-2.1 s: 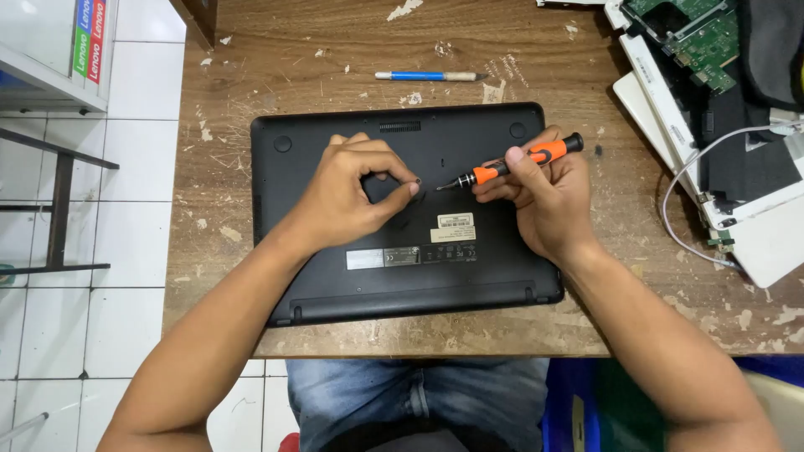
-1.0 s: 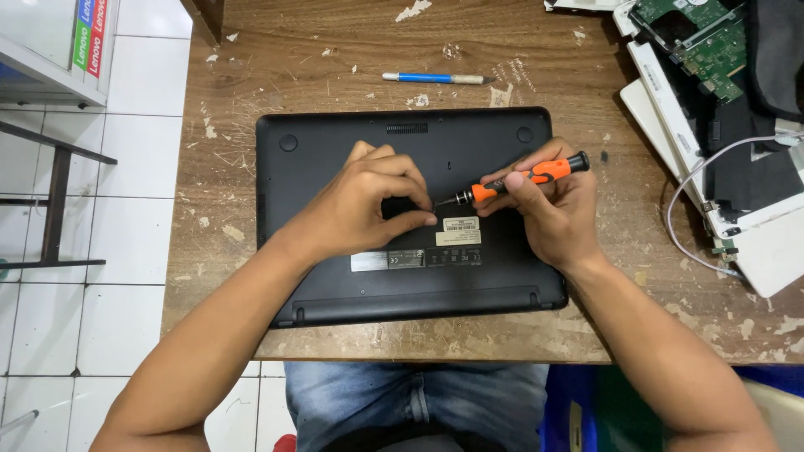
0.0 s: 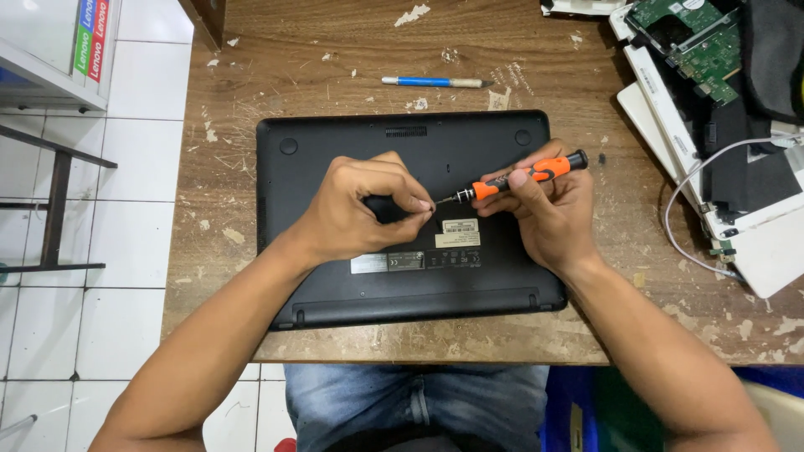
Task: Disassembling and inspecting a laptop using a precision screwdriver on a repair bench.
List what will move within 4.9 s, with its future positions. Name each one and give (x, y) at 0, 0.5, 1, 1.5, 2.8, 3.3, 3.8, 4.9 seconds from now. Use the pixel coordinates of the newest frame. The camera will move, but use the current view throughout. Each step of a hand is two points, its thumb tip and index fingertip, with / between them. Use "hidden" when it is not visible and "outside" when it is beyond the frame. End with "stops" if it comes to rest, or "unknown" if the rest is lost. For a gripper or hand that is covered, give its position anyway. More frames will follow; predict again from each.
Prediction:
orange and black precision screwdriver: (520, 177) (521, 178) (520, 180) (523, 179) (520, 190) (513, 210) (514, 214) (260, 107)
tiny black screw: (433, 205) (432, 203) (433, 201) (434, 203) hidden hidden hidden (237, 184)
left hand: (432, 218)/(424, 218) (426, 210)/(415, 217) (426, 209)/(415, 214) (429, 209)/(418, 214) (439, 237)/(442, 224) (431, 227)/(423, 223) (434, 210)/(417, 211) (267, 237)/(232, 186)
right hand: (519, 174)/(521, 167) (517, 176)/(520, 166) (518, 179)/(521, 169) (519, 177)/(526, 165) (510, 184)/(513, 180) (490, 209)/(509, 201) (484, 210)/(500, 205) (259, 122)/(244, 36)

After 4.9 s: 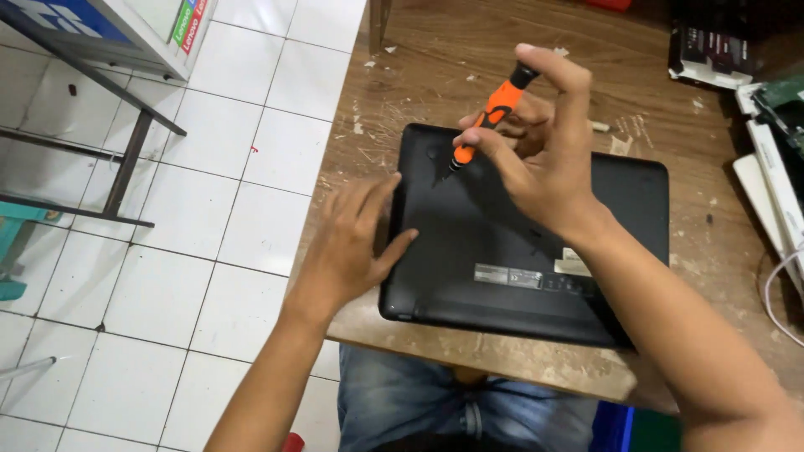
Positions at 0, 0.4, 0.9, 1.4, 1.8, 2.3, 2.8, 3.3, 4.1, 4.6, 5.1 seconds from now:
orange and black precision screwdriver: (490, 117) (442, 119) (420, 140) (420, 136) (418, 144) (431, 137) (424, 138) (429, 126) (429, 135) (418, 152) (608, 131)
left hand: (414, 230)/(398, 178) (412, 233)/(401, 182) (409, 228)/(390, 171) (434, 150)/(421, 97) (430, 146)/(428, 81) (459, 143)/(423, 34) (458, 155)/(440, 72) (447, 136)/(433, 68) (378, 137)/(390, 104) (376, 142)/(395, 129) (454, 171)/(466, 184)
right hand: (469, 129)/(520, 59) (427, 137)/(458, 75) (418, 159)/(426, 107) (413, 168)/(426, 115) (415, 161)/(425, 130) (420, 167)/(447, 122) (411, 161)/(429, 123) (412, 152)/(433, 100) (401, 168)/(431, 102) (404, 168)/(409, 112) (578, 137)/(683, 62)

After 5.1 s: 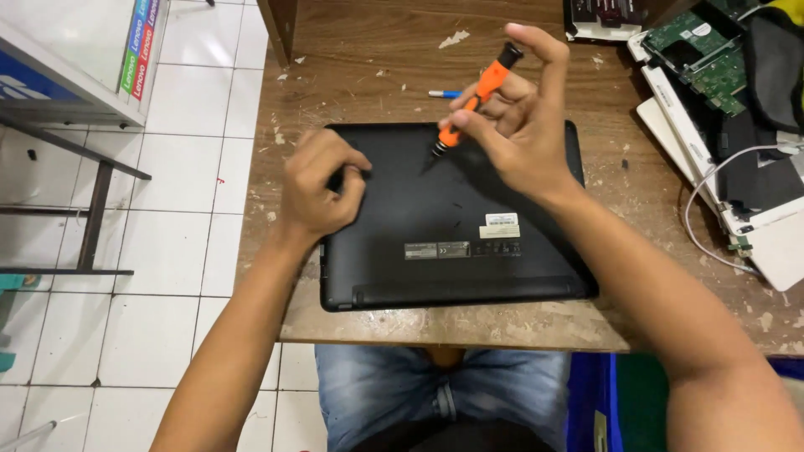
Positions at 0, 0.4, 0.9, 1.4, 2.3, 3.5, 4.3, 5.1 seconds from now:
orange and black precision screwdriver: (477, 99) (526, 120) (530, 112) (539, 107) (543, 104) (546, 104) (570, 111) (548, 117)
black laptop: (455, 213) (455, 213) (455, 213) (455, 213) (455, 213) (459, 211) (467, 249) (468, 249)
tiny black screw: hidden hidden hidden (480, 157) (483, 143) (475, 150) (510, 142) hidden
left hand: (355, 162)/(367, 172) (454, 140)/(467, 147) (460, 169)/(467, 168) (479, 163)/(474, 163) (480, 153)/(482, 134) (471, 165)/(461, 114) (480, 205)/(475, 146) (481, 204)/(492, 153)
right hand: (456, 110)/(518, 26) (513, 122)/(556, 75) (517, 115)/(554, 69) (525, 108)/(571, 66) (529, 109)/(579, 67) (527, 108)/(589, 62) (545, 119)/(626, 75) (521, 136)/(576, 89)

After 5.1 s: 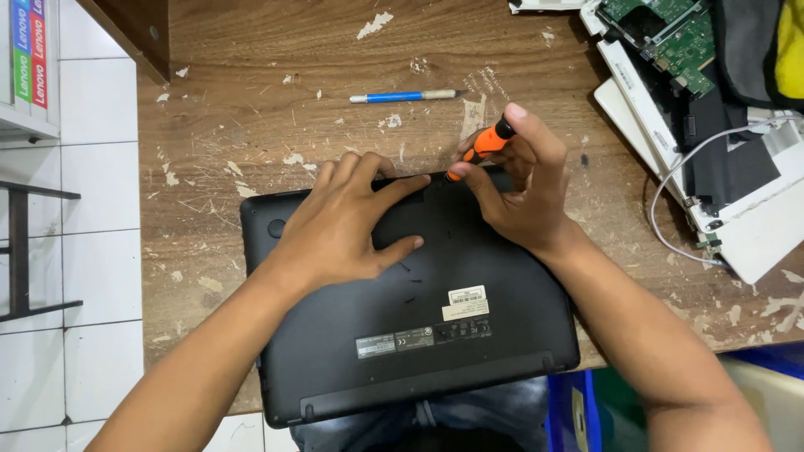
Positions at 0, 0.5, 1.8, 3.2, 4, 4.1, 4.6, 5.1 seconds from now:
orange and black precision screwdriver: (481, 147) (462, 162) (457, 164) (463, 155) (480, 155) (481, 155) (477, 159) (479, 161)
left hand: (420, 243)/(426, 180) (419, 243)/(426, 183) (421, 244)/(426, 183) (412, 237)/(417, 186) (389, 199)/(409, 198) (389, 200)/(403, 201) (390, 208)/(401, 207) (407, 277)/(413, 272)
right hand: (455, 165)/(508, 118) (443, 177)/(477, 148) (455, 185)/(473, 144) (451, 179)/(478, 117) (454, 175)/(506, 126) (449, 174)/(509, 113) (450, 175)/(501, 124) (457, 172)/(513, 124)

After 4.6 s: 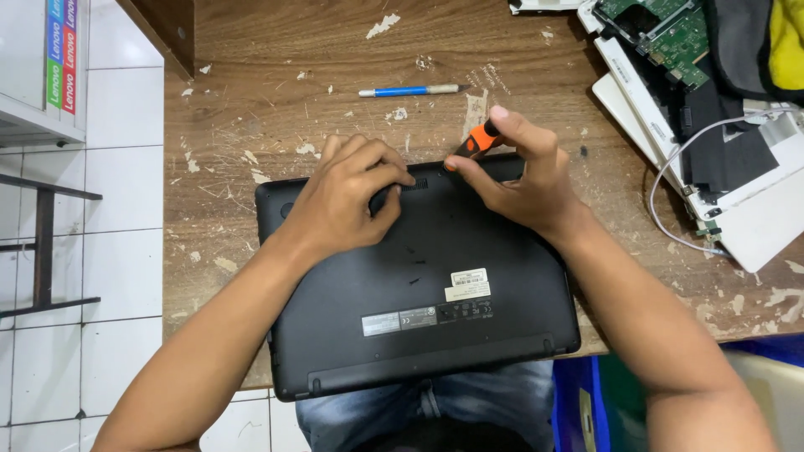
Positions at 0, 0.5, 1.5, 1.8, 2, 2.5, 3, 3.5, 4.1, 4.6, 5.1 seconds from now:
orange and black precision screwdriver: (476, 142) (478, 145) (492, 140) (483, 121) (446, 105) (245, 143) (241, 149) (217, 173) (224, 172) (217, 161) (211, 160)
tiny black screw: hidden (421, 246) (421, 184) (402, 167) (364, 171) hidden hidden hidden hidden hidden hidden
left hand: (395, 190)/(405, 189) (410, 256)/(416, 251) (418, 192)/(423, 176) (399, 172)/(396, 152) (377, 196)/(345, 126) (280, 231)/(251, 192) (276, 232)/(255, 191) (274, 233)/(235, 179) (238, 171)/(173, 112) (241, 160)/(167, 85) (208, 161)/(167, 98)
right hand: (451, 159)/(497, 107) (457, 156)/(509, 107) (478, 147)/(552, 106) (472, 120)/(554, 88) (435, 109)/(505, 59) (257, 163)/(237, 105) (259, 168)/(232, 118) (246, 189)/(206, 164) (266, 181)/(221, 153) (248, 190)/(210, 148) (243, 190)/(207, 146)

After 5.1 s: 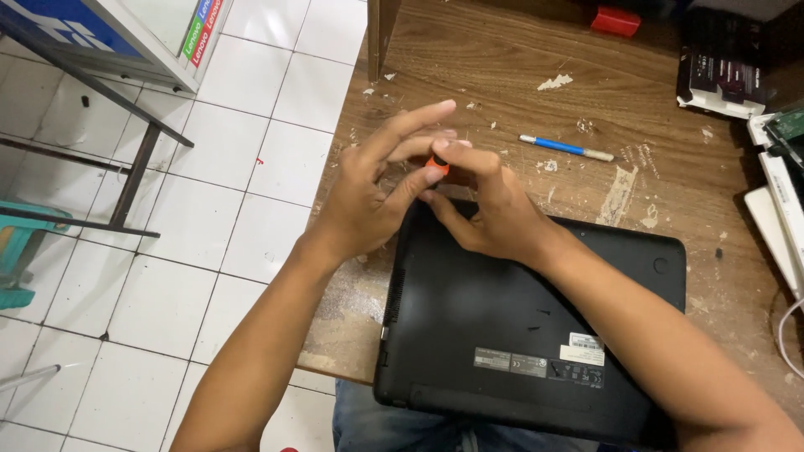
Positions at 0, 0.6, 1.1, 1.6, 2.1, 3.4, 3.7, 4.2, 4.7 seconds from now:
orange and black precision screwdriver: (437, 164) (426, 180) (609, 260) (630, 269) (671, 244) (656, 272) (703, 255) (714, 252) (719, 256)
tiny black screw: hidden hidden hidden hidden hidden hidden (599, 290) (594, 261) (603, 258)
left hand: (444, 167)/(447, 106) (418, 161)/(427, 103) (541, 224)/(571, 235) (555, 221)/(579, 234) (600, 308)/(594, 298) (555, 309)/(570, 291) (600, 305)/(607, 288) (599, 260)/(593, 252) (600, 267)/(602, 230)
right hand: (427, 194)/(443, 153) (418, 204)/(427, 167) (584, 283)/(632, 215) (601, 291)/(654, 230) (646, 253)/(719, 195) (618, 291)/(707, 225) (670, 259)/(767, 220) (674, 248)/(781, 227) (670, 250)/(786, 241)

